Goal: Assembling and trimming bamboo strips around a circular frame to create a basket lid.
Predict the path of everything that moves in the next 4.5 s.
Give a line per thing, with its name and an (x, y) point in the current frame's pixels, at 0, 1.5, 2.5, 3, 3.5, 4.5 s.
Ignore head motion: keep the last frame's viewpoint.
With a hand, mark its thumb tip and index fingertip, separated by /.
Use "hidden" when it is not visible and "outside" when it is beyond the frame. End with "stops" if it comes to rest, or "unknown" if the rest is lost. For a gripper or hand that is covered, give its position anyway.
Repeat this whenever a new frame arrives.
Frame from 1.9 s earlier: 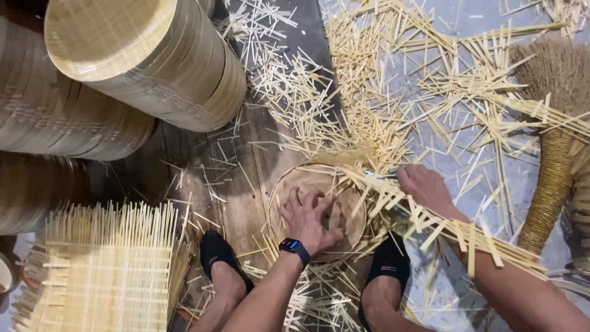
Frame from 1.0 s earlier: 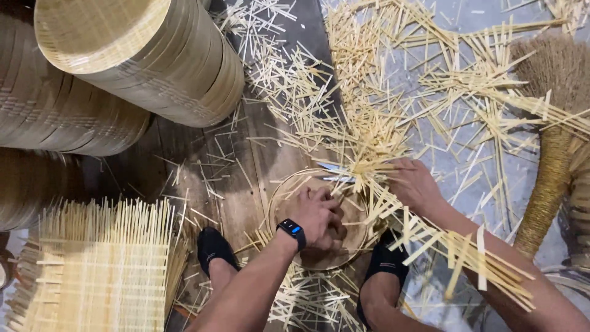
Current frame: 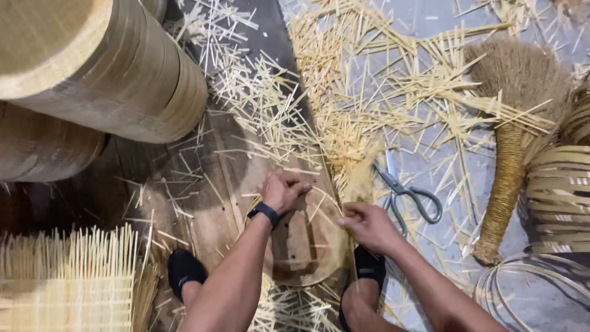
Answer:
round woven basket lid: (304, 232) (302, 210) (316, 192) (233, 199) (278, 213) outside
round wooden mold with handle: (302, 235) (302, 209) (328, 202) (334, 201) (320, 206) (290, 219)
left hand: (308, 184)/(302, 182) (286, 248)/(293, 247) (290, 201)/(289, 184) (159, 180)/(176, 189) (240, 165)/(241, 165) (30, 79)/(35, 68)
right hand: (347, 216)/(351, 206) (342, 229)/(342, 233) (322, 216)/(341, 182) (360, 215)/(346, 211) (339, 241)/(335, 238) (388, 230)/(387, 223)

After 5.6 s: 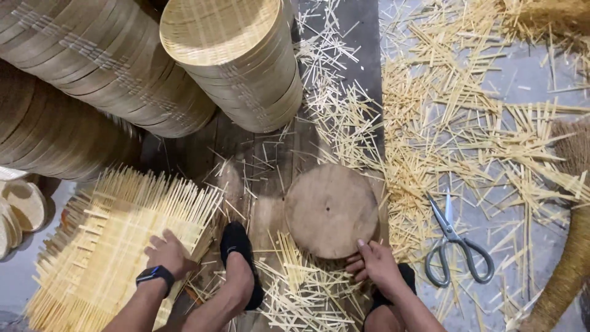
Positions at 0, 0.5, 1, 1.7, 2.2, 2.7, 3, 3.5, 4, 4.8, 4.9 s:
rectangular woven bamboo mat: (124, 254) (309, 208) (342, 208) (351, 207) (363, 209) stops
thin bamboo hoop: hidden hidden hidden hidden outside outside (567, 289) outside outside outside outside
thin bamboo hoop: hidden hidden hidden hidden outside outside (568, 298) outside outside (480, 271) (480, 271)
left hand: (196, 269)/(160, 230) (304, 255)/(329, 231) (318, 227)/(296, 202) (334, 249)/(350, 219) (348, 261)/(364, 224) (351, 258)/(363, 219) (425, 258)/(421, 218) (370, 254)/(362, 223) (373, 245)/(362, 220) (379, 214)/(381, 275) (382, 221)/(378, 273)
right hand: (360, 242)/(355, 253) (414, 217)/(387, 219) (406, 227)/(417, 221) (381, 242)/(396, 221) outside outside outside outside outside (386, 282)/(389, 273) (385, 279)/(391, 274)

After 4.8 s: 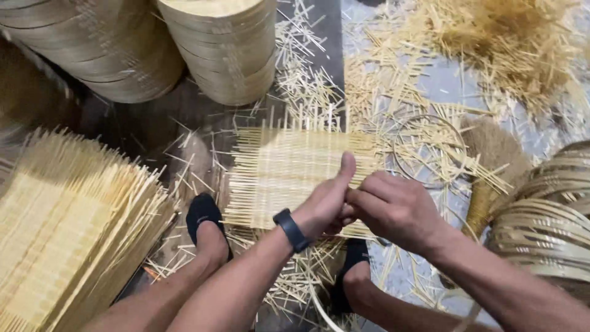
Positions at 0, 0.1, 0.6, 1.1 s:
thin bamboo hoop: (392, 277) (402, 272) (351, 145) (337, 197)
left hand: (340, 153)/(343, 206) (342, 160)/(339, 208) (276, 145)/(292, 151) (286, 141)/(283, 158)
right hand: (349, 208)/(352, 199) (347, 208)/(352, 201) (442, 143)/(411, 155) (397, 159)/(382, 171)

